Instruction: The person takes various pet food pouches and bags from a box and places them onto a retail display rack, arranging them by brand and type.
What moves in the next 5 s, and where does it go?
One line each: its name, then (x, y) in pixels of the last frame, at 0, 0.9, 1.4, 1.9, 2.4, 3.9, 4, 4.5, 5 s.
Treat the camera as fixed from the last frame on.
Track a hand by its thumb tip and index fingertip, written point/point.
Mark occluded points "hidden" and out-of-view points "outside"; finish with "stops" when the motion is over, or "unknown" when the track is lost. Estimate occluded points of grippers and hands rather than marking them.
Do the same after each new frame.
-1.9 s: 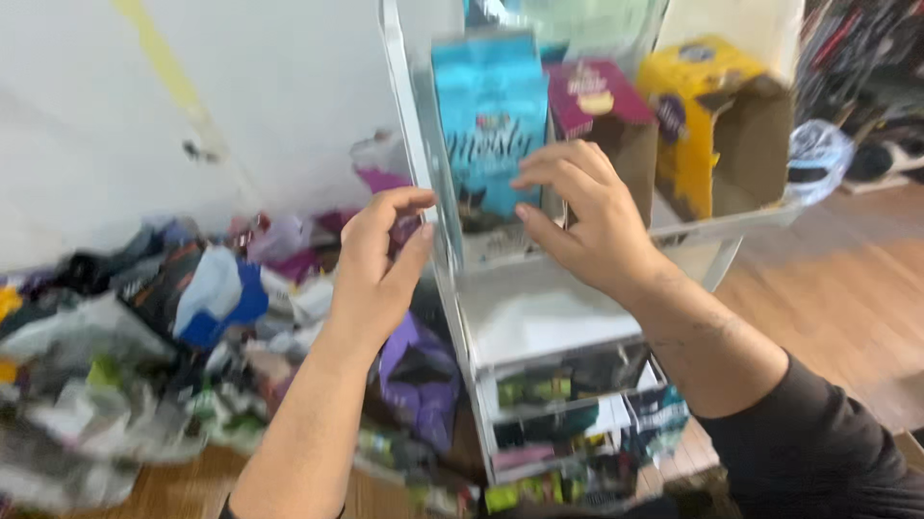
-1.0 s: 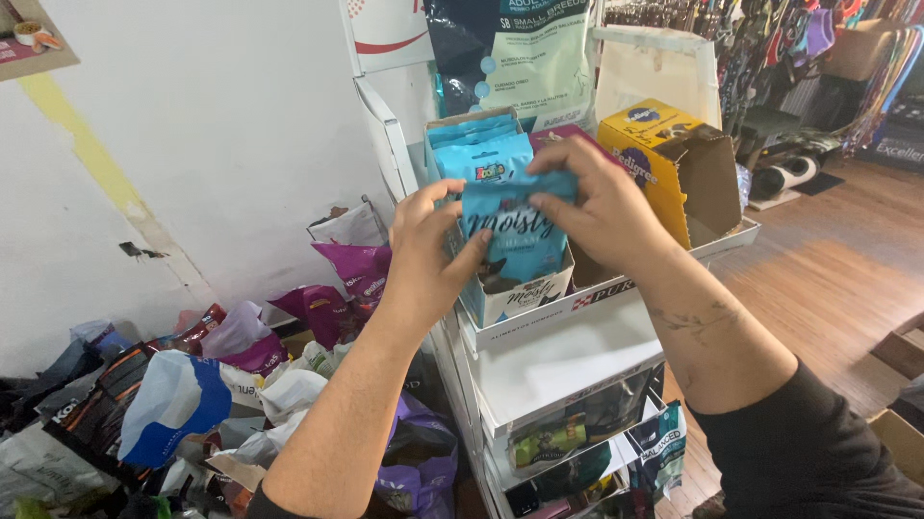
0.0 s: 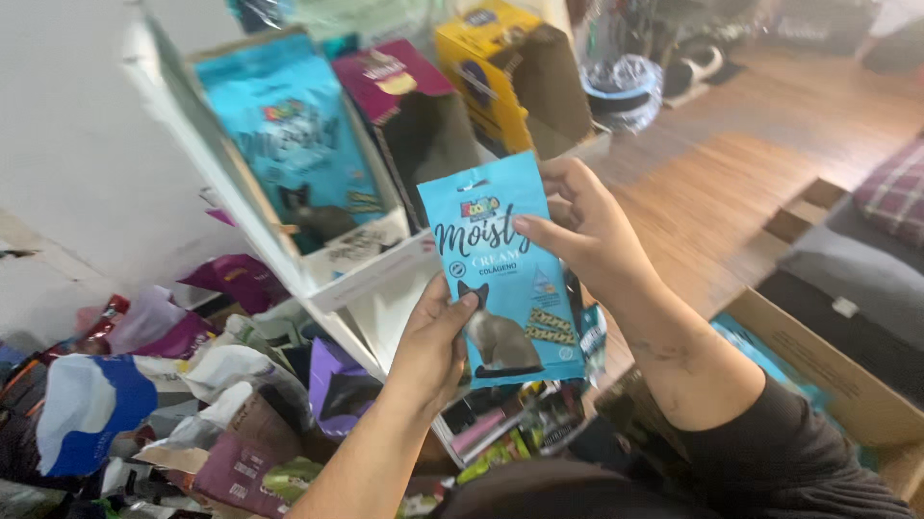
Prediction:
blue Moisty cat treat pouch: (501, 274) (705, 325) (783, 369) (741, 393) hidden (767, 337) (767, 337) hidden hidden
blue Moisty cat treat pouch: hidden (631, 321) (650, 337) (649, 348) (716, 377) (769, 354) (769, 354) hidden hidden
left hand: (471, 284)/(477, 253) (646, 333)/(644, 318) (647, 350)/(637, 331) (644, 357)/(633, 336) (699, 387)/(691, 372) (629, 373)/(638, 373) (609, 369)/(618, 367) (443, 345)/(456, 338) (258, 213)/(271, 202)
right hand: (505, 227)/(523, 173) (726, 340)/(721, 337) (799, 379)/(791, 366) (741, 394)/(729, 369) (749, 375)/(738, 357) (733, 390)/(728, 379) (693, 380)/(688, 372) (505, 323)/(502, 318) (310, 168)/(294, 131)

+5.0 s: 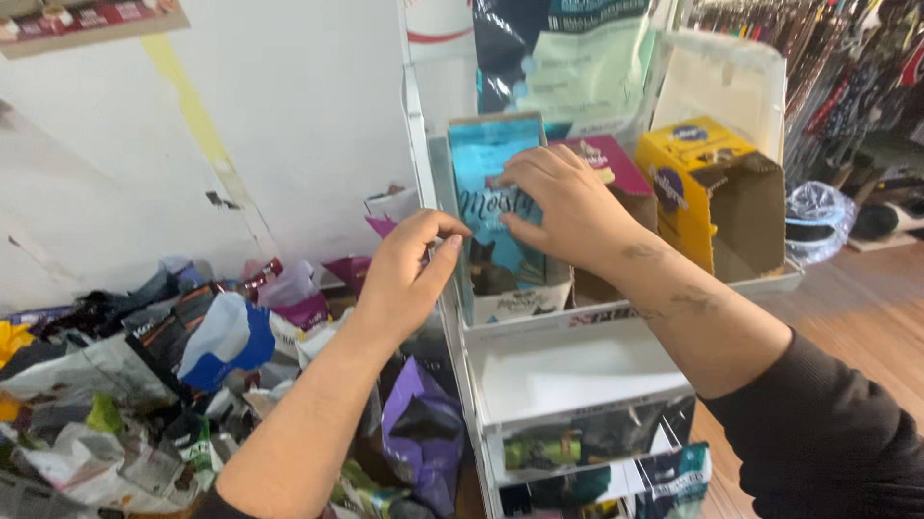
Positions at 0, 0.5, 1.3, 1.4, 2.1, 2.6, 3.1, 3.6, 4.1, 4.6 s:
blue Moisty cat treat pouch: (498, 213) (498, 213) (508, 229) (510, 225) (519, 190) (535, 261) (586, 398) (722, 456) outside outside
blue Moisty cat treat pouch: hidden hidden hidden hidden hidden hidden hidden (630, 409) (762, 491) outside
left hand: (459, 242)/(469, 235) (455, 251)/(470, 252) (473, 226)/(462, 189) (479, 229)/(466, 193) (485, 182)/(476, 182) (483, 228)/(503, 207) (538, 404)/(556, 394) (637, 446)/(651, 448) (750, 505)/(756, 507) outside
right hand: (503, 216)/(503, 184) (496, 213)/(496, 143) (505, 211)/(509, 169) (505, 213)/(512, 175) (544, 160)/(576, 87) (551, 179)/(588, 114) (599, 331)/(611, 289) (711, 454)/(718, 428) outside outside

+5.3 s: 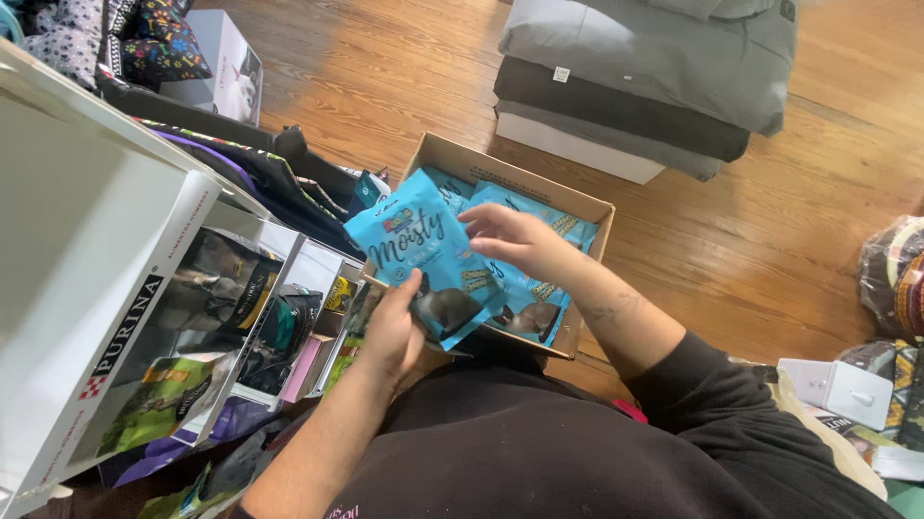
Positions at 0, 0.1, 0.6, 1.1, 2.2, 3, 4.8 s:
blue Moisty cat treat pouch: (426, 259) (428, 263) (442, 233) (455, 226) (510, 242) hidden hidden
left hand: (414, 269)/(427, 253) (418, 271)/(430, 255) (413, 297)/(424, 272) (396, 297)/(410, 270) (309, 322)/(327, 307) outside unknown
right hand: (472, 242)/(461, 221) (458, 253)/(445, 226) (472, 217)/(462, 203) (484, 214)/(487, 177) (392, 273)/(378, 242) outside unknown

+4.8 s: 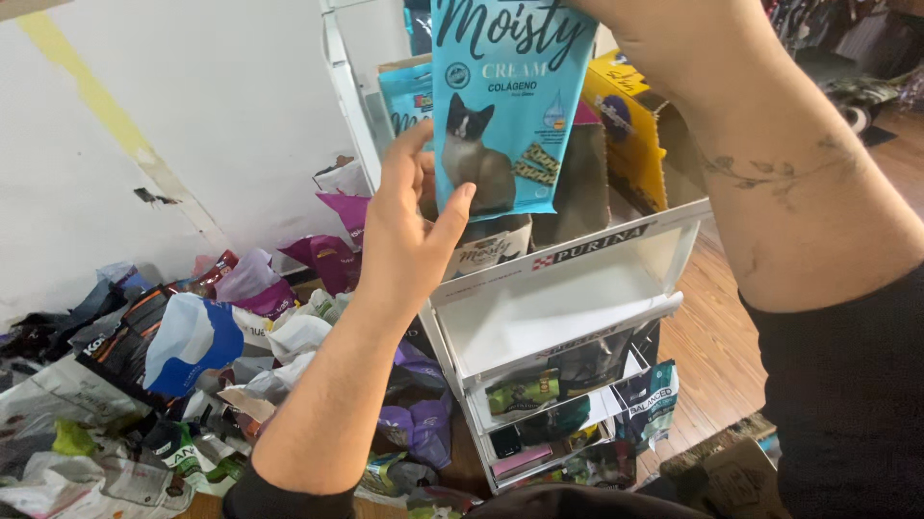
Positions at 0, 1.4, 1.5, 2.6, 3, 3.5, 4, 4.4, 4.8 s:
blue Moisty cat treat pouch: (505, 89) outside outside (864, 514) stops
blue Moisty cat treat pouch: (413, 133) (413, 133) (413, 133) (413, 133) (413, 133) (413, 133) (413, 133) (456, 175) (459, 137)
left hand: (467, 195)/(434, 132) (801, 511)/(818, 513) (797, 509)/(816, 513) (752, 472)/(769, 475) (636, 396)/(650, 390) (430, 298)/(451, 290) (441, 265)/(445, 242) (435, 255)/(434, 218) (430, 205)/(410, 164)

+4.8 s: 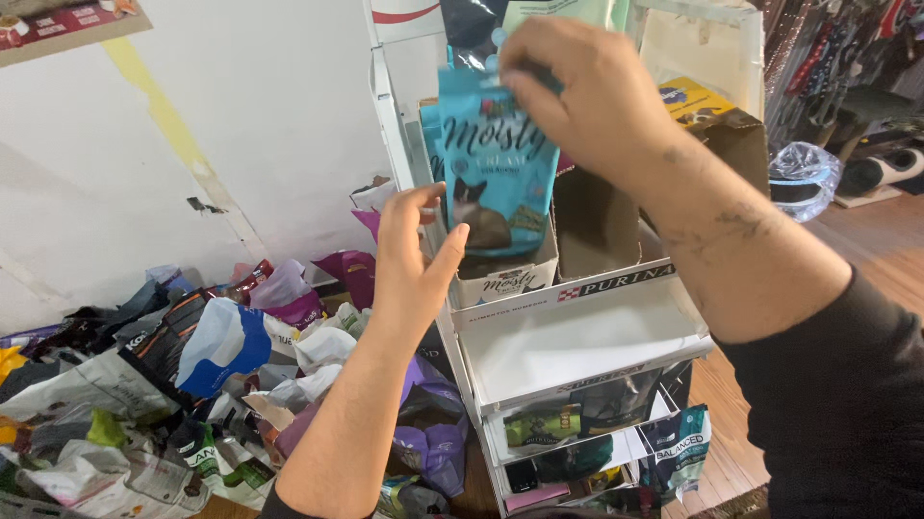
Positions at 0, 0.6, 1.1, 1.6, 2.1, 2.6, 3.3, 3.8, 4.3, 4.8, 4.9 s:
blue Moisty cat treat pouch: (495, 166) (566, 225) (778, 401) outside outside outside hidden hidden hidden hidden hidden
blue Moisty cat treat pouch: (432, 151) (432, 151) (432, 151) (432, 151) (432, 151) (432, 151) (432, 151) (432, 151) (432, 151) (473, 179) (475, 179)
left hand: (462, 230)/(445, 189) (533, 326)/(552, 307) (726, 460)/(733, 457) outside outside outside (713, 469)/(720, 467) (467, 333)/(481, 314) (476, 282)/(472, 240) stops
right hand: (517, 81)/(512, 77) (587, 108)/(583, 98) (835, 319)/(833, 312) outside outside outside (741, 485)/(739, 471) (562, 284)/(559, 273) (484, 135)/(483, 121) (486, 135)/(483, 133) (493, 142)/(489, 137)

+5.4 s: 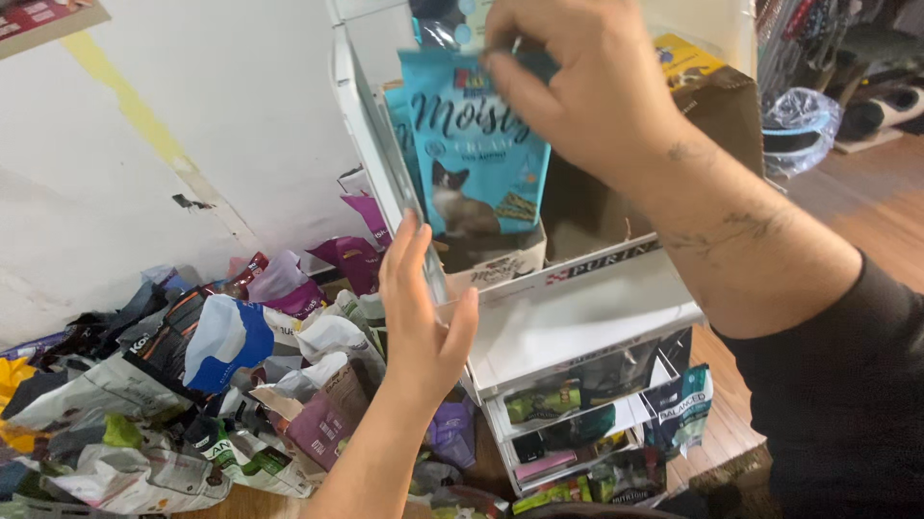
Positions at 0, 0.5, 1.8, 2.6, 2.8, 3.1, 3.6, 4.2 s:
blue Moisty cat treat pouch: (476, 144) (713, 252) outside outside outside hidden hidden hidden
left hand: (468, 291)/(429, 231) (624, 329)/(608, 270) outside outside (836, 481)/(830, 478) (641, 402)/(637, 393) (483, 287)/(466, 237) (481, 284)/(468, 244)
right hand: (503, 64)/(504, 62) (783, 179)/(780, 179) outside outside (838, 477)/(832, 445) (672, 377)/(658, 352) (459, 130)/(434, 122) (463, 123)/(455, 111)

